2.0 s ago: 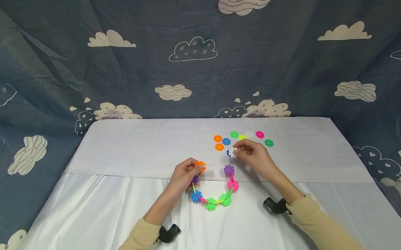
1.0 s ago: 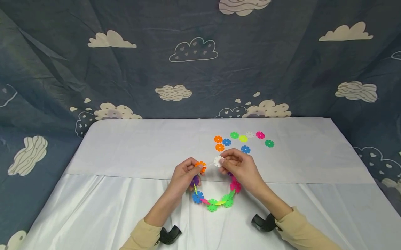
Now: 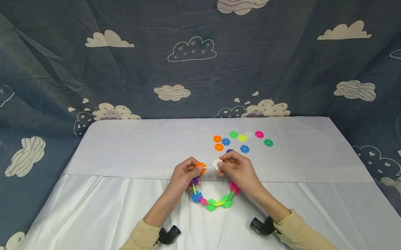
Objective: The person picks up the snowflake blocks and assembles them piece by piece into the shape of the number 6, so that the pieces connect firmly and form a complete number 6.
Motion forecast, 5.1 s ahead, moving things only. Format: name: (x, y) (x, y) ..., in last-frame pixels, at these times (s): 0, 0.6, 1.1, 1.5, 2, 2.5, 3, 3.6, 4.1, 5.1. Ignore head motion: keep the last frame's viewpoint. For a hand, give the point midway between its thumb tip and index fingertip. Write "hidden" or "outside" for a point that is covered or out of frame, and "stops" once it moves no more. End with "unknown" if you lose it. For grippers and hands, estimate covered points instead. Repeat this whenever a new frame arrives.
white snowflake block: (217, 164) (213, 167) (211, 162) (211, 163) (210, 164) (205, 168) (202, 168) (200, 168) stops
light blue snowflake block: (244, 149) (244, 149) (244, 148) (244, 148) (245, 151) (233, 153) (211, 168) (206, 169) (204, 169) (207, 167)
right hand: (225, 162) (222, 165) (234, 154) (248, 147) (250, 150) (239, 153) (219, 168) (214, 171) (213, 171) (223, 166)

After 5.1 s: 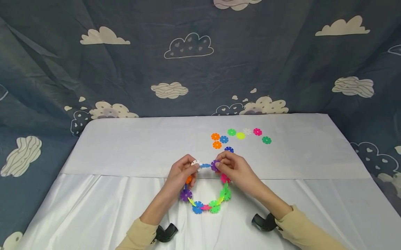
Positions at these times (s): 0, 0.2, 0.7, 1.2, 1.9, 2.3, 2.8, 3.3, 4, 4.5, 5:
multicolored snowflake block assembly: (206, 190) (206, 190) (207, 190) (206, 187) (206, 184) (205, 185) (205, 184) (205, 182) (205, 178) (205, 182) (206, 183)
white snowflake block: (195, 165) (196, 165) (197, 166) (196, 164) (198, 165) (195, 165) (196, 165) (198, 163) (200, 163) (203, 166) (204, 168)
light blue snowflake block: (205, 165) (206, 167) (207, 168) (207, 166) (208, 167) (205, 165) (206, 165) (208, 164) (210, 163) (211, 169) (212, 172)
dark green snowflake block: (266, 140) (266, 140) (266, 140) (266, 140) (266, 140) (266, 140) (267, 141) (259, 142) (236, 150) (213, 166) (211, 168)
left hand: (204, 166) (206, 167) (206, 167) (206, 166) (207, 166) (204, 166) (205, 166) (206, 164) (209, 163) (211, 168) (212, 171)
right hand: (221, 164) (221, 166) (220, 165) (220, 163) (264, 142) (269, 138) (270, 140) (264, 141) (243, 148) (221, 161) (217, 165)

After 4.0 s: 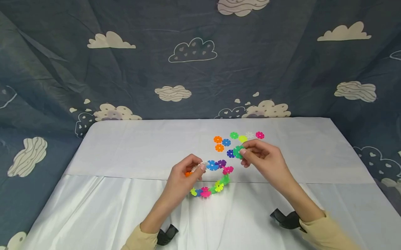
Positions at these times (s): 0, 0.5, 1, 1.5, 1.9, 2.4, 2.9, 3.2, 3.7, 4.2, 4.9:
light blue snowflake block: (212, 165) (214, 171) (215, 174) (214, 171) (211, 165) stops
dark green snowflake block: (239, 152) (217, 168) (215, 170) (213, 164) (208, 159) (206, 157) (207, 159) (208, 160) (209, 161) (209, 163) (208, 160)
dark blue snowflake block: (231, 153) (231, 153) (231, 153) (231, 153) (231, 153) (231, 153) (231, 150) (224, 149) (216, 155) (213, 158) (214, 153)
left hand: (212, 165) (214, 170) (215, 174) (213, 168) (208, 164) (208, 162) (209, 165) (209, 165) (210, 166) (210, 168) (210, 164)
right hand: (246, 151) (224, 164) (220, 167) (219, 160) (234, 148) (236, 153) (236, 149) (230, 148) (223, 155) (219, 157) (228, 141)

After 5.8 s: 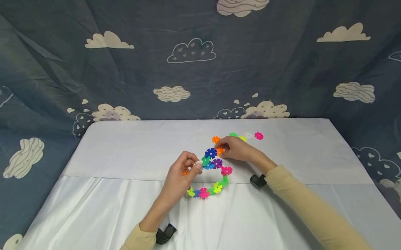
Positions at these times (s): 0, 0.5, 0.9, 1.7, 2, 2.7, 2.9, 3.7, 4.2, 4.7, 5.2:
multicolored snowflake block assembly: (206, 180) (206, 190) (202, 196) (207, 193) (207, 194) (208, 197) stops
white snowflake block: (199, 163) (199, 171) (198, 178) (199, 177) (197, 179) (196, 182) stops
light blue snowflake block: (210, 166) (206, 171) (206, 172) (205, 175) (204, 175) (202, 178) (202, 179) (200, 178) (199, 178) (200, 179) (202, 180)
dark green snowflake block: (206, 161) (204, 164) (203, 170) (202, 169) (201, 171) (199, 174) stops
dark blue snowflake block: (211, 153) (208, 157) (207, 162) (206, 161) (206, 162) (204, 165) (204, 166) (201, 165) (201, 165) (201, 166) (204, 167)
orange snowflake block: (220, 151) (222, 155) (221, 155) (214, 156) (212, 156) (207, 160) (206, 161) (204, 158) (204, 158) (204, 159) (208, 159)
right hand: (223, 152) (226, 155) (226, 155) (219, 156) (218, 158) (214, 159) (213, 159) (227, 140) (221, 139) (222, 139) (221, 145)

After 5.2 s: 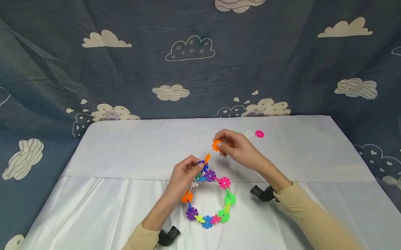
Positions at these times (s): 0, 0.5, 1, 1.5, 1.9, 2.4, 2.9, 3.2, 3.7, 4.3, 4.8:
orange snowflake block: (217, 145) (213, 151) (213, 153) (213, 152) (212, 153) (211, 153) (210, 153) (209, 153) (209, 153) (208, 152) (205, 151)
left hand: (210, 165) (211, 166) (212, 168) (212, 167) (211, 167) (210, 167) (209, 165) (208, 166) (208, 165) (208, 166) (206, 155)
right hand: (221, 144) (217, 150) (218, 151) (217, 150) (216, 151) (214, 152) (225, 146) (238, 141) (232, 140) (230, 142) (227, 146)

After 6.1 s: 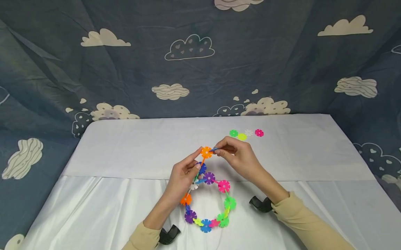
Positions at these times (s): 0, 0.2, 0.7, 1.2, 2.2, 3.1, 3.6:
yellow snowflake block: (242, 137) (242, 137) (242, 137) (242, 137) (244, 138) (228, 149) (220, 148)
right hand: (220, 151) (219, 152) (228, 149) (252, 139) (248, 138) (233, 146) (225, 145)

